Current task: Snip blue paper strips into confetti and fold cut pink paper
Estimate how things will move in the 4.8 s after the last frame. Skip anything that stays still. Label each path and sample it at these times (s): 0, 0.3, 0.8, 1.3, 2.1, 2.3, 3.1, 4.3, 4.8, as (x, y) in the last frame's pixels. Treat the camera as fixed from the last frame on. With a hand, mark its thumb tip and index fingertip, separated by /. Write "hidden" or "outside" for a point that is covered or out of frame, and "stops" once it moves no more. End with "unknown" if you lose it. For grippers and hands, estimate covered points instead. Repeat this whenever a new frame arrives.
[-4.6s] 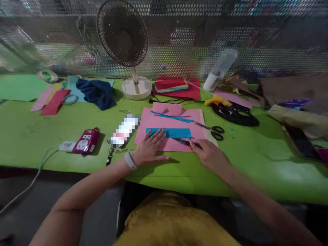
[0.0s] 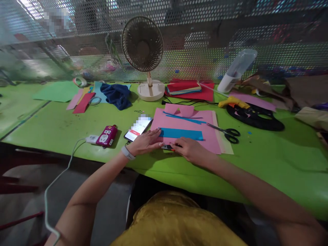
orange utility knife: (173, 148) (180, 157) (187, 158) stops
wide blue paper piece: (181, 134) (181, 134) (181, 134) (181, 134) (186, 129) (200, 106) (202, 100) stops
folded pink paper cutout: (179, 109) (179, 109) (179, 109) (179, 109) (179, 109) (179, 109) (178, 109) (204, 97) (204, 97)
thin blue paper strip: hidden hidden hidden hidden hidden hidden hidden (200, 117) (192, 96)
thin blue paper strip: hidden hidden (180, 130) (184, 117) (191, 119) (191, 121) (182, 121) stops
thin blue paper strip: (182, 116) (182, 116) (182, 116) (182, 116) (191, 115) (191, 115) (180, 121) stops
thin blue paper strip: (186, 120) (186, 120) (186, 120) (186, 120) (192, 118) (194, 120) (186, 122) stops
left hand: (163, 145)/(163, 131) (159, 141)/(159, 129) (159, 135)/(158, 136) (167, 118)/(165, 119) (178, 120)/(180, 115) (176, 119)/(176, 120) (179, 121)/(181, 120) (200, 117)/(200, 115) (200, 98)/(195, 99)
right hand: (176, 150)/(171, 146) (185, 161)/(180, 154) (191, 141)/(191, 138) (201, 124)/(201, 126) (200, 135)/(202, 134) (214, 116)/(215, 116) (184, 111)/(185, 109) (235, 139)/(233, 134) (237, 140)/(236, 137)

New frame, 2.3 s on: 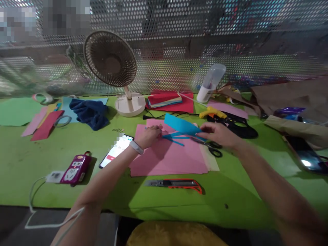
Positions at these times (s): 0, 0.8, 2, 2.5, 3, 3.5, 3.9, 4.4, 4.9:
black-handled scissors: (210, 146) hidden (208, 145) (210, 146) (206, 117) (203, 106) (198, 106) (200, 120) (185, 137)
wide blue paper piece: (181, 125) (183, 114) stops
folded pink paper cutout: (156, 124) (161, 124) (184, 126) stops
thin blue paper strip: hidden hidden (184, 131) (171, 116) (158, 129) (155, 144) (156, 141) (152, 141) (172, 161)
thin blue paper strip: (174, 141) (164, 143) stops
thin blue paper strip: (174, 134) (162, 144) stops
thin blue paper strip: (177, 137) (169, 141) stops
left hand: (159, 137)/(160, 137) (162, 140)/(165, 137) (183, 132)/(183, 129) (180, 119)/(176, 118) (155, 140)/(153, 140) (155, 148)/(150, 155) (155, 150)/(153, 145) (153, 147)/(151, 148) (164, 171)/(165, 171)
right hand: (196, 135)/(198, 134) (167, 127)/(168, 124) (219, 153)/(216, 147) (221, 154)/(220, 150) (203, 122)/(208, 116) (201, 111)/(205, 104) (199, 110)/(201, 103) (199, 125)/(202, 118) (180, 143)/(182, 139)

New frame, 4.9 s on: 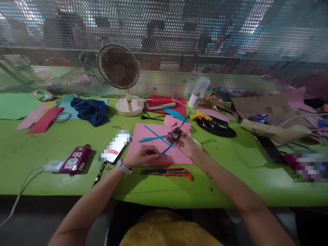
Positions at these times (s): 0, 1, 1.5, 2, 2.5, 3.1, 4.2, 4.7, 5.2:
black-handled scissors: (178, 131) (174, 137) (171, 154) (171, 155) (172, 157) (171, 158) (171, 155) stops
thin blue paper strip: (167, 150) (131, 140) (148, 152) (149, 150) (149, 150) (149, 150) (152, 149) stops
left hand: (160, 157)/(161, 158) (135, 132)/(137, 133) (157, 145)/(157, 149) (157, 144)/(158, 146) (157, 144)/(158, 146) (157, 145)/(158, 146) (157, 147)/(159, 146) (156, 146)/(159, 145) (157, 146)/(157, 148)
right hand: (174, 135)/(175, 133) (169, 146)/(172, 139) (169, 159)/(172, 160) (169, 162)/(172, 160) (169, 163)/(171, 162) (168, 162)/(171, 163) (166, 159)/(172, 161) stops

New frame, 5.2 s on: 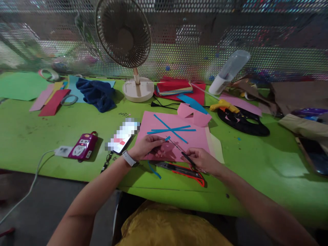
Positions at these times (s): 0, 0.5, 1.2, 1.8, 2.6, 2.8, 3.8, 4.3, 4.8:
thin blue paper strip: (162, 143) (161, 139) (164, 139) (165, 138) stops

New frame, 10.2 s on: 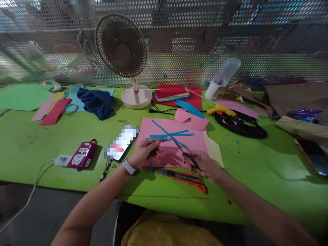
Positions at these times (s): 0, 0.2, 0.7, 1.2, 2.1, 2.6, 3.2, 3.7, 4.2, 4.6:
right hand: (182, 157)/(184, 162) (180, 162)/(182, 165) (179, 163)/(182, 166) (179, 164)/(184, 166) (181, 160)/(184, 163) (179, 163)/(184, 166) (179, 163)/(183, 166) (180, 162)/(183, 165) (179, 163)/(184, 166) (178, 166)/(183, 167)

